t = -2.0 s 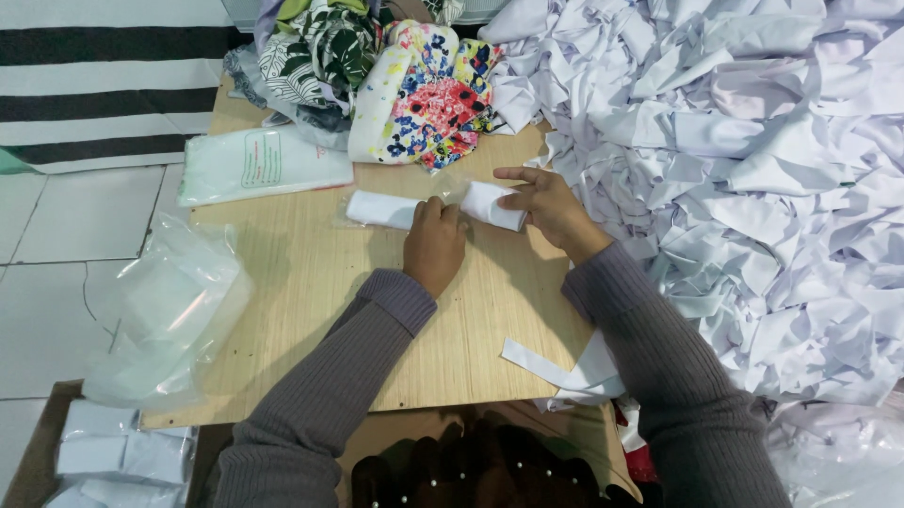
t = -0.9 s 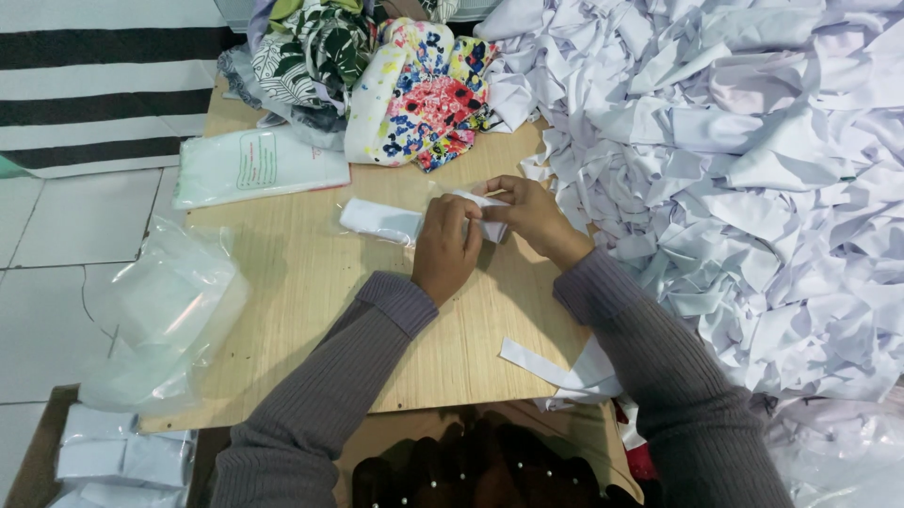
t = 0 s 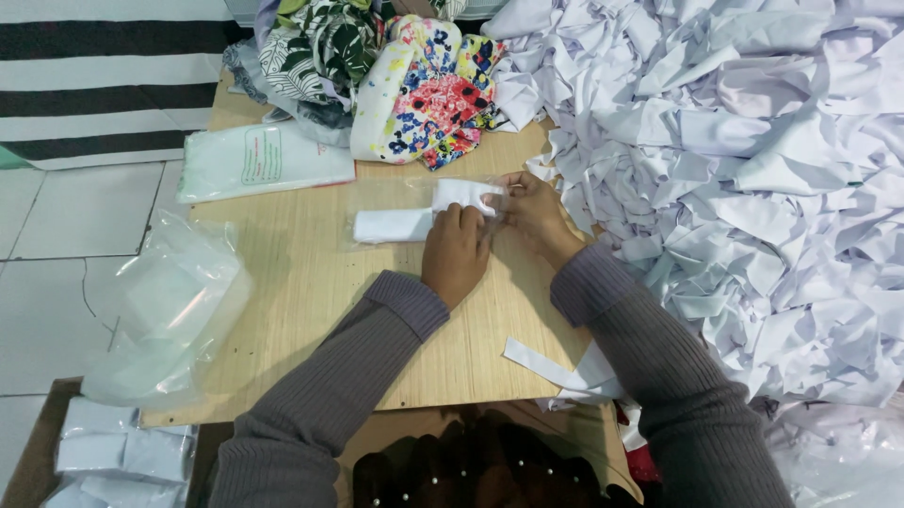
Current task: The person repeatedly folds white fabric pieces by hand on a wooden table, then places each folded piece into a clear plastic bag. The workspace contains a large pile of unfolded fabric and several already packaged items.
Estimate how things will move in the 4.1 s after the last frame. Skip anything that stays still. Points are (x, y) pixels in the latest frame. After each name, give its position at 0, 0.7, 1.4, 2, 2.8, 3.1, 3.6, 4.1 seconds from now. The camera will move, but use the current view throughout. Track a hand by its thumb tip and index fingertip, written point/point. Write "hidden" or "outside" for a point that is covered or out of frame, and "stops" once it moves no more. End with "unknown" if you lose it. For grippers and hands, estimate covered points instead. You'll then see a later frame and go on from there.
clear plastic bag: (417, 210) (413, 224) (436, 242) (430, 243) (433, 239) (435, 240) (418, 174) (440, 173)
folded white fabric bundle: (468, 196) (461, 202) (463, 213) (426, 220) (416, 228) (414, 228) (424, 214) (424, 223)
folded white fabric bundle: (393, 226) (388, 247) (415, 273) (394, 265) (411, 264) (413, 270) (455, 205) (465, 213)
left hand: (480, 238)/(478, 227) (479, 238)/(472, 226) (441, 260)/(423, 251) (506, 272)/(475, 204) (431, 219)/(422, 208) (435, 233)/(422, 219) (394, 173)/(387, 187) (450, 207)/(429, 198)
right hand: (488, 198)/(494, 184) (484, 205)/(489, 200) (480, 206)/(490, 202) (477, 214)/(478, 204) (465, 188)/(445, 195) (452, 216)/(445, 196) (447, 222)/(450, 181) (446, 225)/(450, 204)

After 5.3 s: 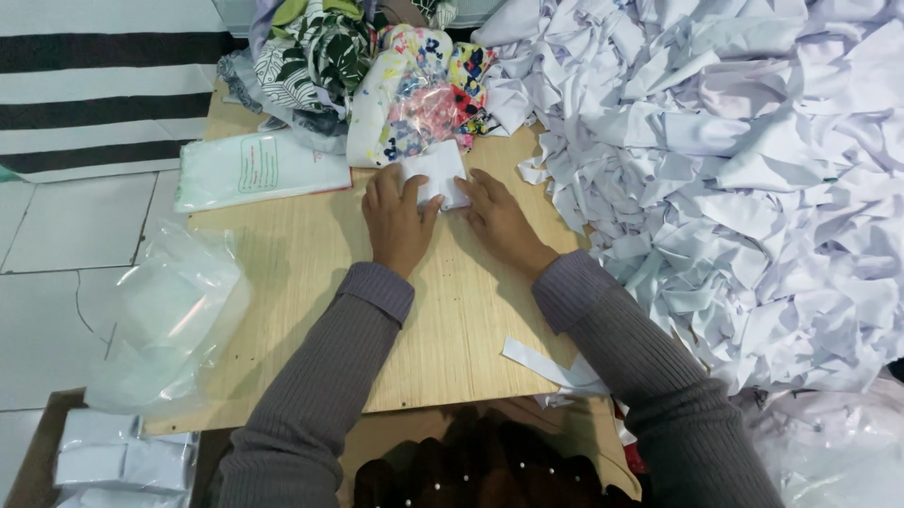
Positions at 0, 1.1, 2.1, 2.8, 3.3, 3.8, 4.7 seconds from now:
clear plastic bag: (429, 155) (454, 160) stops
folded white fabric bundle: (420, 179) (440, 191) stops
folded white fabric bundle: (449, 174) (473, 185) stops
curved white fabric piece: hidden (786, 168) outside (605, 238) (487, 281) (476, 279) (495, 269)
left hand: (439, 195)/(423, 181) (671, 164)/(689, 145) (776, 181)/(772, 161) (476, 226)/(467, 242) (402, 264)/(401, 255) (382, 257)/(394, 247) (638, 250)/(645, 240)
right hand: (469, 211)/(457, 176) (739, 184)/(747, 173) (792, 141)/(789, 134) (614, 231)/(605, 215) (518, 247)/(518, 235) (523, 243)/(521, 229) (708, 265)/(724, 226)

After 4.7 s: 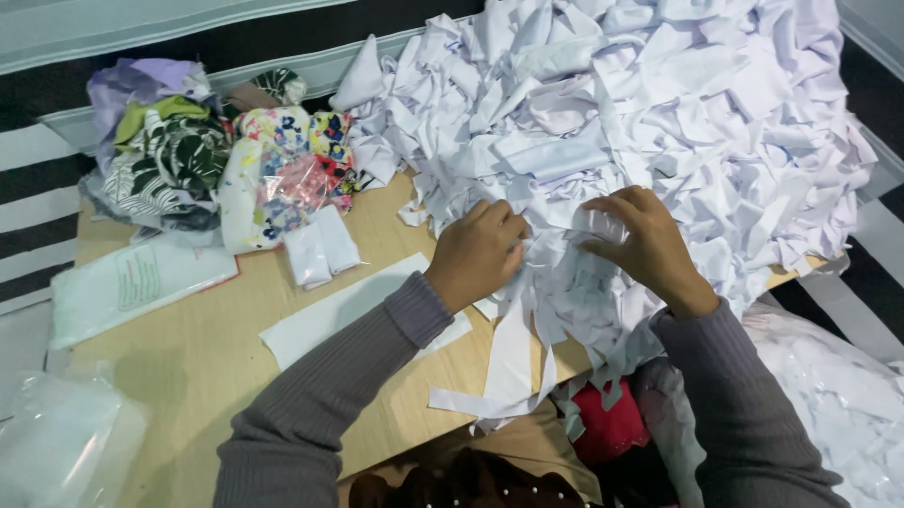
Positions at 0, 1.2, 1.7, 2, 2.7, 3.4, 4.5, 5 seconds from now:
white fabric piece with blue line: (593, 226) (622, 157) (650, 104) (614, 144) (605, 146) (531, 152) (403, 301) (405, 305)
left hand: (517, 248)/(519, 237) (602, 138)/(596, 138) (617, 120)/(596, 91) (608, 137)/(605, 128) (611, 132)/(598, 109) (425, 170)/(427, 175) (285, 333)/(289, 316) (285, 323)/(286, 305)
right hand: (587, 244)/(586, 207) (625, 179)/(629, 149) (649, 88)/(662, 102) (632, 105)/(618, 133) (612, 99)/(603, 125) (595, 82)/(596, 110) (469, 285)/(451, 249) (462, 281)/(460, 255)

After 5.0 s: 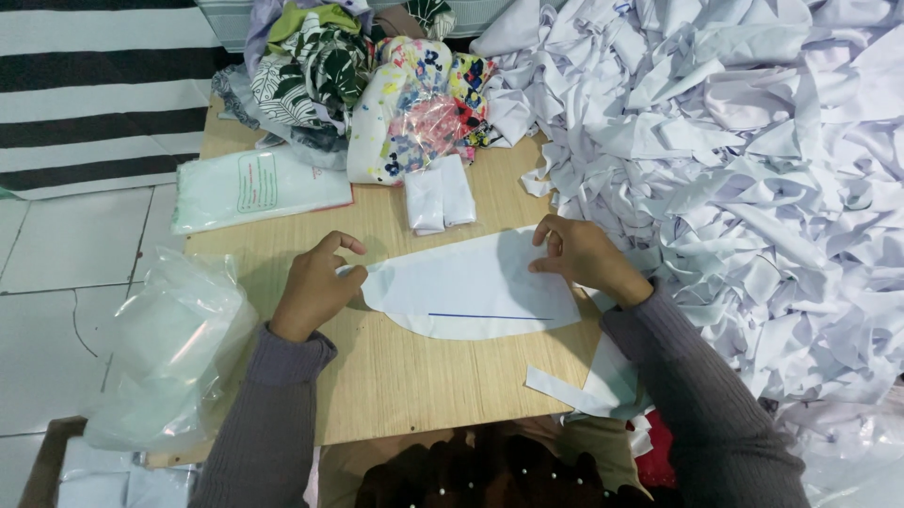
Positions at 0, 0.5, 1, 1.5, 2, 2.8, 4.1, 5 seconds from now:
curved white fabric piece: (473, 329) (473, 329) (473, 329) (467, 329) (469, 327) (472, 326) (472, 322) (450, 321)
white fabric piece with blue line: (473, 282) (476, 284) (458, 284) (454, 284) (465, 291) (471, 278) (467, 273) (443, 275)
left hand: (357, 272)/(360, 254) (468, 276)/(482, 251) (387, 283)/(384, 265) (396, 284)/(397, 283) (460, 279)/(462, 278) (424, 287)/(420, 285) (392, 268)/(384, 247) (401, 269)/(393, 249)
right hand: (534, 273)/(537, 245) (479, 302)/(473, 265) (481, 288)/(474, 267) (481, 289)/(475, 270) (471, 285)/(468, 269) (523, 243)/(522, 234) (519, 258)/(515, 216) (475, 278)/(470, 221)

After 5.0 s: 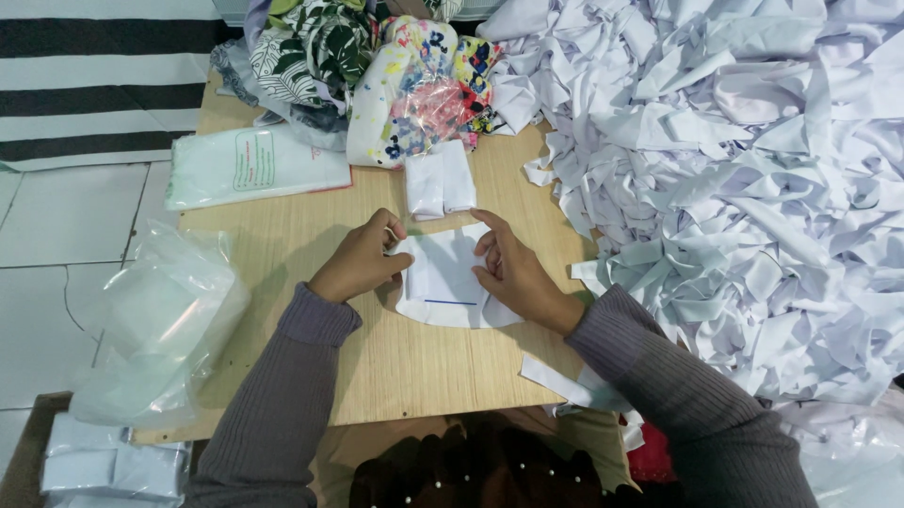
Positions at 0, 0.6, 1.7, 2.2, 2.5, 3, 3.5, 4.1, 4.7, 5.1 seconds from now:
curved white fabric piece: (455, 315) (454, 316) (491, 307) (490, 307) (488, 307) (488, 307) (489, 306) (489, 304) (495, 303) (499, 303)
white fabric piece with blue line: (449, 268) (453, 269) (491, 272) (483, 268) (482, 271) (480, 272) (482, 272) (485, 273) (492, 273) (494, 274)
left hand: (407, 260)/(399, 240) (421, 258)/(415, 236) (474, 284)/(477, 270) (463, 257)/(466, 233) (462, 274)/(469, 241) (460, 267)/(468, 239) (465, 271)/(469, 253) (477, 287)/(466, 272) (487, 298)/(485, 284) (487, 305)/(484, 295)
right hand: (482, 272)/(479, 214) (478, 261)/(491, 198) (516, 262)/(512, 204) (484, 275)/(483, 212) (502, 273)/(482, 216) (494, 284)/(474, 227) (491, 271)/(477, 245) (499, 263)/(506, 259) (504, 263)/(514, 260) (491, 260)/(505, 247)

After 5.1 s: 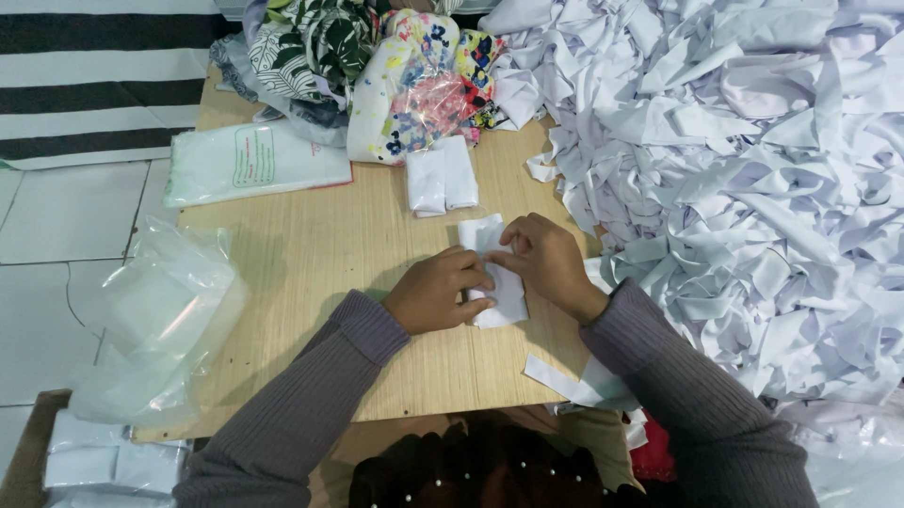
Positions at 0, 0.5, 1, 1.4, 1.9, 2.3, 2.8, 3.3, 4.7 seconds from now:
curved white fabric piece: (501, 299) (494, 298) (494, 298) (494, 298) (492, 298) (492, 298) (497, 301) (494, 282) (486, 265)
white fabric piece with blue line: (496, 270) (487, 269) (488, 270) (488, 269) (487, 268) (486, 268) (490, 264) (487, 257) (483, 251)
left hand: (489, 301)/(486, 291) (472, 280)/(473, 267) (472, 278)/(474, 249) (474, 279)/(476, 233) (467, 257)/(479, 234) (464, 249)/(467, 242) (484, 338)/(484, 302) (486, 298)/(476, 294) (466, 272)/(467, 252)
right hand: (493, 255)/(507, 243) (494, 256)/(500, 252) (484, 255)/(485, 252) (497, 260)/(492, 245) (501, 258)/(494, 236) (504, 258)/(493, 246) (506, 276)/(495, 267) (507, 341)/(501, 284) (502, 264)/(504, 245)

